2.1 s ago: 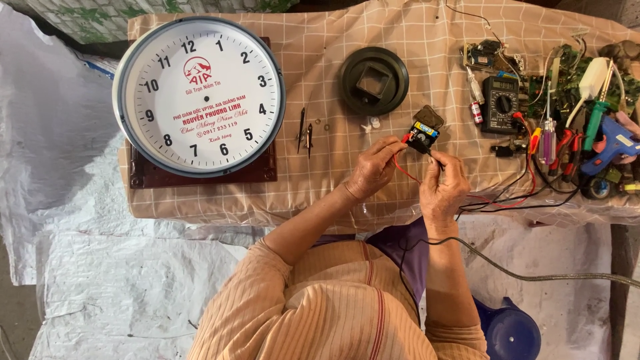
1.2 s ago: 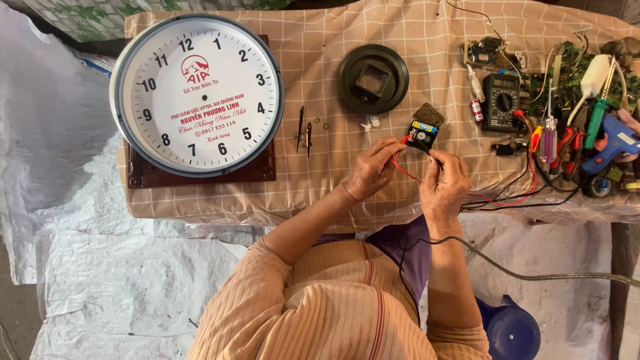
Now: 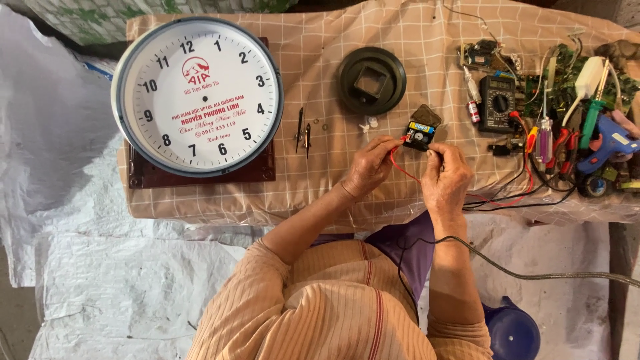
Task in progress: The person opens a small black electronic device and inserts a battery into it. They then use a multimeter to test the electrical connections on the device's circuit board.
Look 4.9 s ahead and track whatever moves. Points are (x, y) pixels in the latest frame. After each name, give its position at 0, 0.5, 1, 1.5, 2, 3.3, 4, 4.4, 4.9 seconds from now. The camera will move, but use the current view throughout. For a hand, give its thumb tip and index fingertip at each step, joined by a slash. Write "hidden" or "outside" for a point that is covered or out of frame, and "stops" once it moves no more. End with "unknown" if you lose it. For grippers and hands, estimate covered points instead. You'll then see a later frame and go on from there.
left hand: (398, 149)/(403, 142) (410, 146)/(412, 141) (411, 141)/(414, 137) (411, 140)/(414, 138) (409, 136)/(411, 136) (406, 149)/(410, 145) (404, 149)/(409, 145) (403, 154)/(409, 148) (399, 157)/(407, 150)

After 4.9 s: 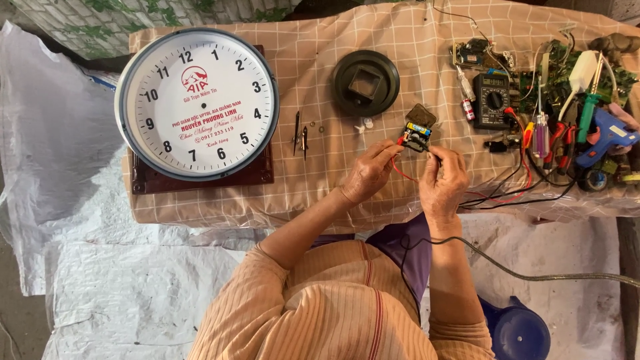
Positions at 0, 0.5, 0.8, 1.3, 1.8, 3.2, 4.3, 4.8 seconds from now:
left hand: (395, 156)/(402, 148) (406, 168)/(412, 159) (402, 166)/(407, 158) (398, 163)/(404, 156) (398, 162)/(404, 155) (400, 163)/(404, 155) (398, 160)/(404, 153) (401, 158)/(407, 150)
right hand: (432, 152)/(430, 148) (439, 161)/(437, 157) (432, 163)/(431, 160) (436, 163)/(434, 159) (432, 159)/(431, 156) (426, 156)/(423, 152) (428, 163)/(426, 157) (427, 165)/(424, 160)

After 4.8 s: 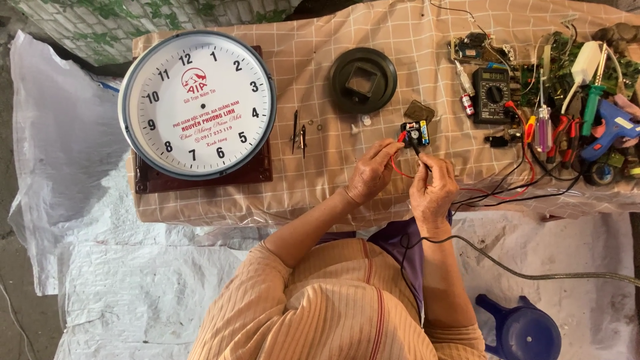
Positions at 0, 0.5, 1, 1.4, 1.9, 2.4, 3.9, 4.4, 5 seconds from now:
black multimeter probe: (418, 153) (412, 156) (421, 153) (424, 150) (423, 148) (422, 148) (424, 146) (440, 134) (434, 129)
right hand: (423, 160)/(420, 155) (418, 166)/(415, 159) (426, 162)/(424, 157) (427, 153)/(424, 147) (423, 149)/(421, 145) (424, 151)/(421, 145) (428, 149)/(424, 145) (455, 144)/(455, 141) (443, 133)/(445, 134)

